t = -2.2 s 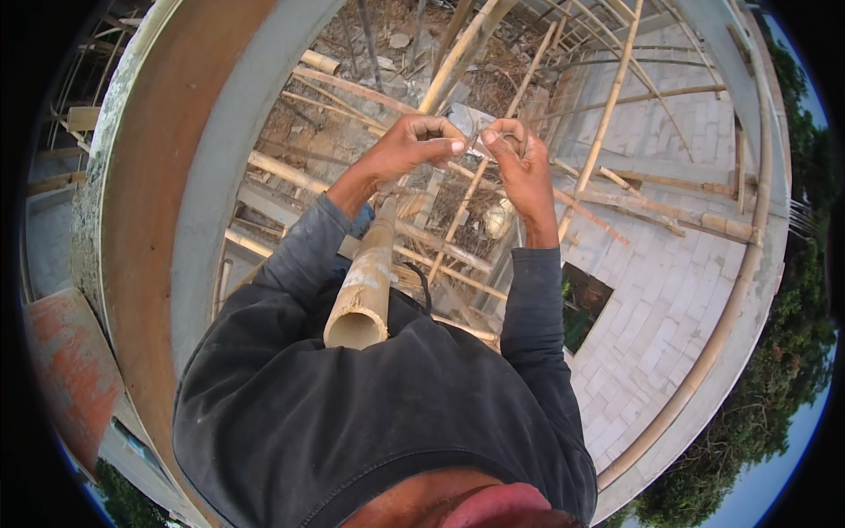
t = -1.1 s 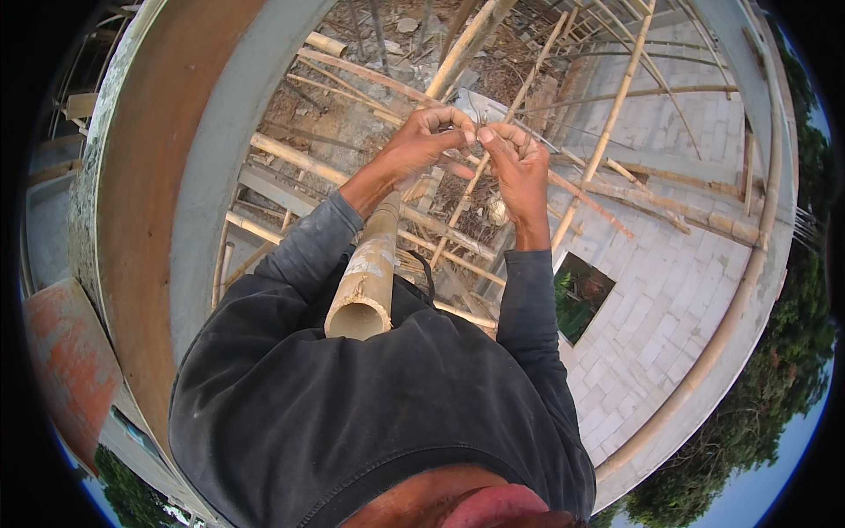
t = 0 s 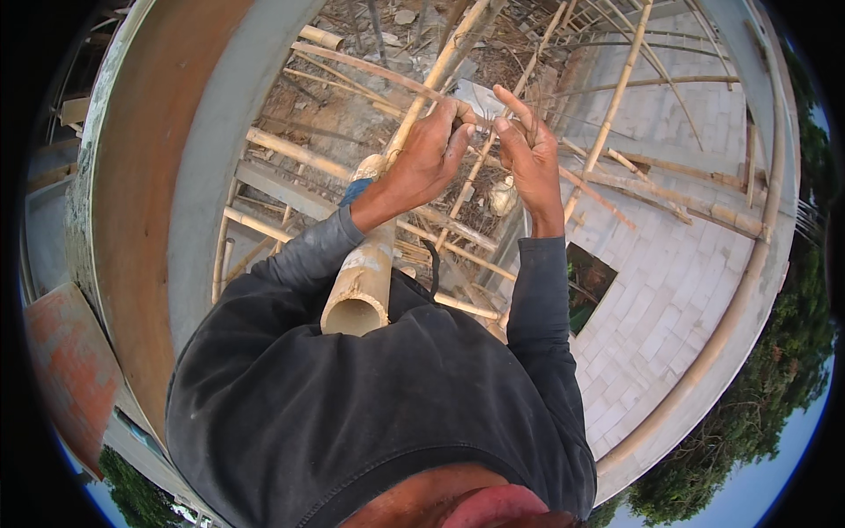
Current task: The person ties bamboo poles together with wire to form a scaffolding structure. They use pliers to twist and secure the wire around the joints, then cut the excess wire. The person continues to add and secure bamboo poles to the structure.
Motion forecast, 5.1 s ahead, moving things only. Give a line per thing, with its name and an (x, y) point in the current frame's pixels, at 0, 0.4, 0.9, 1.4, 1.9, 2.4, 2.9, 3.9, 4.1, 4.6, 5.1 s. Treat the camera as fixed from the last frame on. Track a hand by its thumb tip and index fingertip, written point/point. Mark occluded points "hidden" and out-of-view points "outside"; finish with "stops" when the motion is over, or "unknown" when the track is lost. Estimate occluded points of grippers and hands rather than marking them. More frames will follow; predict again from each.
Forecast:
tangled bundle of thin tie wire: (483, 123) (482, 120) (472, 120) (476, 121) (472, 121) (471, 126) (473, 119) (466, 124) (464, 125) (479, 128) (477, 128)
left hand: (474, 127)/(469, 120) (466, 124)/(462, 115) (466, 122)/(463, 115) (467, 122)/(462, 113) (468, 121)/(465, 111) (463, 124)/(459, 117) (478, 111)/(474, 99) (467, 102)/(464, 107) (468, 104)/(465, 108) (478, 114)/(473, 112) (472, 120)/(468, 113)
right hand: (502, 119)/(497, 102) (498, 121)/(498, 116) (476, 123)/(471, 123) (477, 128)/(471, 133) (479, 127)/(473, 129) (473, 133)/(470, 136) (469, 123)/(470, 126) (470, 139)/(470, 148) (467, 146)/(467, 153) (482, 142)/(484, 150) (480, 137)/(477, 142)

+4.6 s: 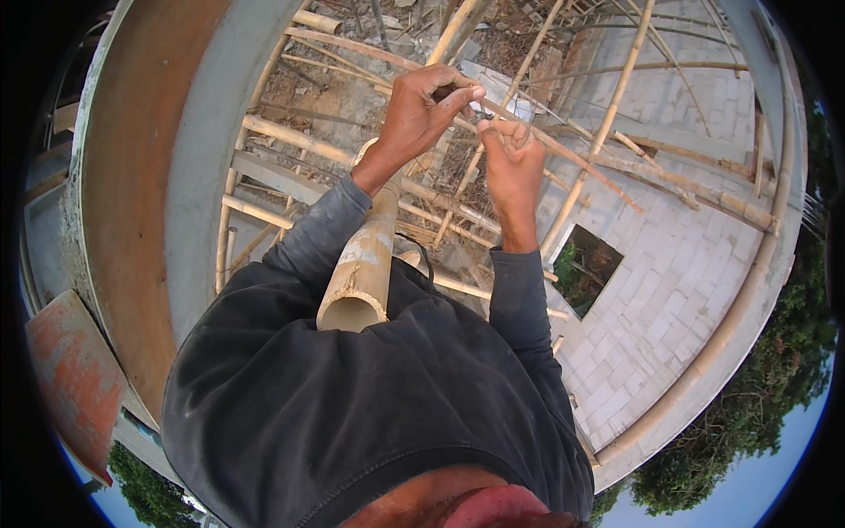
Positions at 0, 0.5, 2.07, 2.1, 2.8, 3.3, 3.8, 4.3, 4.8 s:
tangled bundle of thin tie wire: (481, 110) (479, 111) (428, 82) (414, 70) hidden hidden hidden (463, 118) (419, 83)
left hand: (479, 96)/(474, 94) (473, 102)/(468, 94) (435, 79)/(437, 82) (425, 69)/(425, 72) outside (425, 58)/(409, 41) (488, 144)/(495, 95) (471, 127)/(461, 114) (431, 80)/(428, 81)
right hand: (484, 124)/(486, 133) (482, 120)/(479, 124) (532, 133)/(510, 141) (548, 134)/(521, 143) (601, 215)/(579, 218) (613, 225)/(595, 219) (594, 179)/(567, 176) (581, 167)/(574, 156) (626, 205)/(630, 190)

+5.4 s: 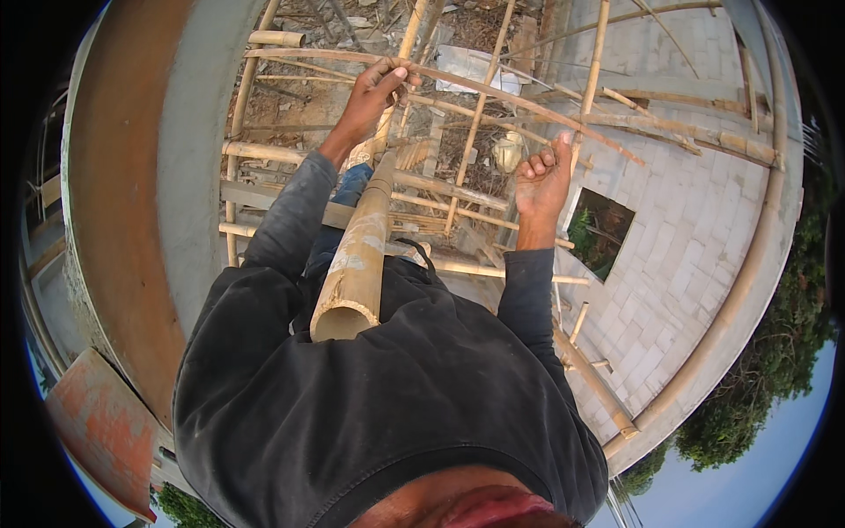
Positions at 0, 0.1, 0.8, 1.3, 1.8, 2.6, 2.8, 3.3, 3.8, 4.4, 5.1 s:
tangled bundle of thin tie wire: (399, 84) (397, 90) (397, 110) (410, 148) (408, 146) (401, 143) (394, 117) (360, 112) (391, 122) (419, 130) (426, 133)
left hand: (401, 71)/(413, 70) (399, 72)/(413, 68) (407, 131)/(417, 93) (402, 174)/(429, 148) (411, 171)/(429, 136) (410, 143)/(413, 143) (403, 116)/(407, 119) (368, 97)/(376, 99) (401, 114)/(407, 110) (411, 124)/(420, 120) (423, 129)/(433, 121)
right hand: (571, 140)/(552, 136) (569, 139)/(554, 142) (504, 157)/(496, 173) (537, 98)/(540, 96) (495, 108)/(484, 106) (618, 137)/(614, 133) (602, 137)/(594, 122) (594, 179)/(596, 168) (528, 155)/(532, 177) (436, 139)/(433, 133) (441, 129)/(433, 128)

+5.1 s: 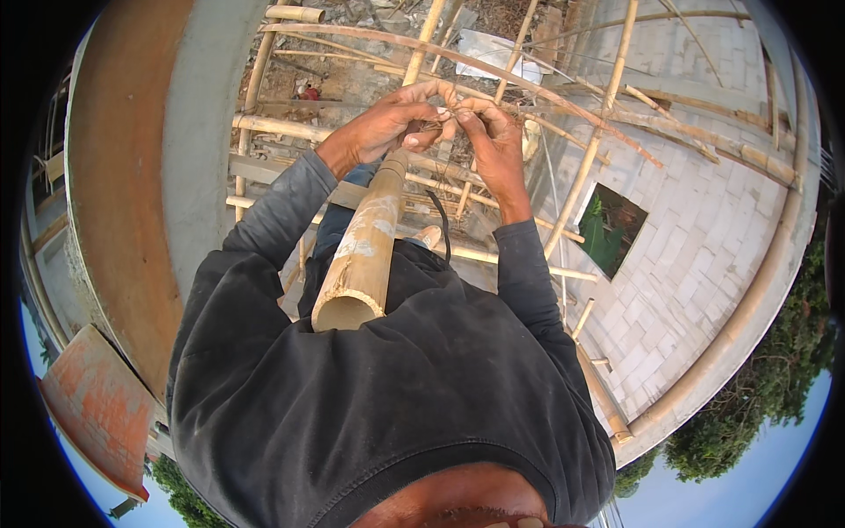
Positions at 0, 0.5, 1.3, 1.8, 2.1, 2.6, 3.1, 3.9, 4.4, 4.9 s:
tangled bundle of thin tie wire: (446, 116) (446, 121) (441, 133) (444, 132) (443, 130) (441, 135) (437, 115) (452, 123) (448, 116) (453, 116)
left hand: (444, 112)/(454, 104) (447, 117)/(455, 112) (446, 121)/(457, 125) (449, 127)/(453, 129) (446, 124)/(453, 127) (442, 126)/(459, 132) (439, 101)/(444, 106) (457, 105)/(466, 111) (444, 97)/(452, 105) (441, 90)/(454, 95)
right hand: (462, 112)/(454, 111) (461, 119)/(454, 116) (463, 138)/(464, 131) (461, 138)/(460, 129) (457, 137)/(458, 129) (457, 140)/(456, 136) (472, 114)/(484, 103) (473, 110)/(462, 108) (494, 110)/(477, 110) (481, 129)/(479, 112)

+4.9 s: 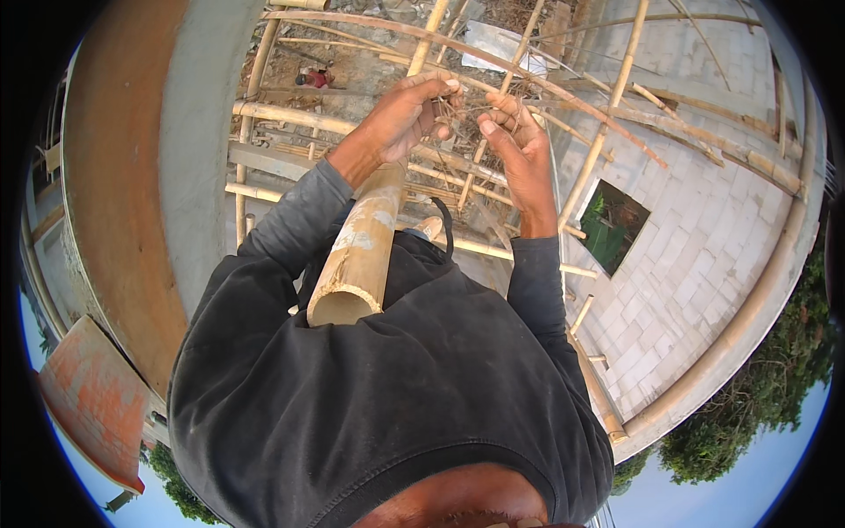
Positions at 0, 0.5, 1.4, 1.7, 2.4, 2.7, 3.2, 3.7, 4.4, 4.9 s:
tangled bundle of thin tie wire: (458, 107) (461, 116) (393, 70) (304, 36) (344, 39) (318, 28) hidden hidden hidden hidden
single strand of thin tie wire: hidden hidden (558, 110) (569, 162) (505, 153) (526, 149) (512, 126) (491, 101) (503, 73) (510, 62)
left hand: (447, 80)/(460, 86) (462, 99)/(468, 101) (400, 63)/(401, 66) (314, 27)/(317, 29) (353, 32)/(357, 35) (320, 19)/(323, 19) unknown
right hand: (487, 122)/(485, 104) (485, 116)/(484, 110) (579, 113)/(573, 103) (573, 157)/(568, 162) (513, 157)/(505, 156) (529, 154)/(523, 149) (519, 135)/(510, 126) (493, 109)/(483, 101) (515, 79)/(505, 57) (514, 80)/(493, 60)

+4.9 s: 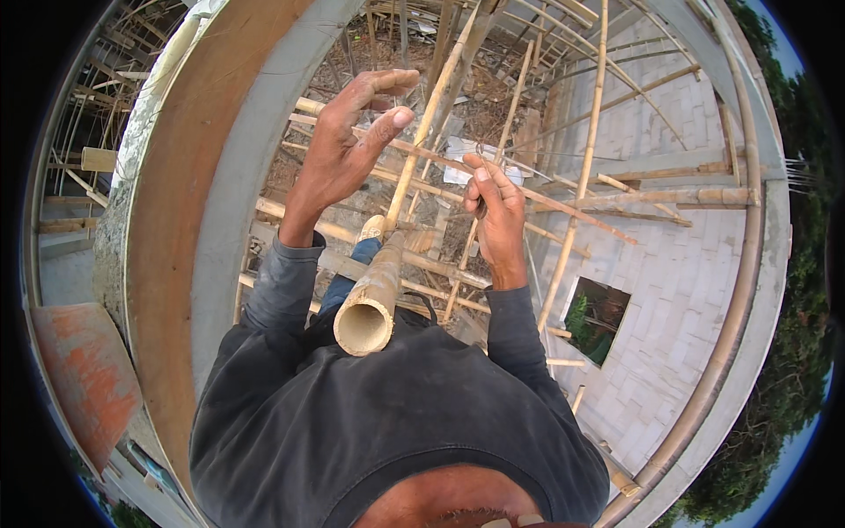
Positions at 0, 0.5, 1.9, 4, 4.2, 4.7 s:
single strand of thin tie wire: (478, 158) (478, 162) (481, 148) (487, 183) (485, 173) (487, 185)
left hand: (409, 114)/(411, 78) (453, 153)/(451, 149) (402, 85)/(408, 88) (476, 162)/(486, 177) (470, 152)/(476, 163) (466, 171)/(461, 174)
right hand: (481, 171)/(466, 158) (494, 181)/(487, 172) (577, 235)/(579, 232) (493, 192)/(500, 184) (498, 189)/(502, 178) (512, 201)/(507, 190)

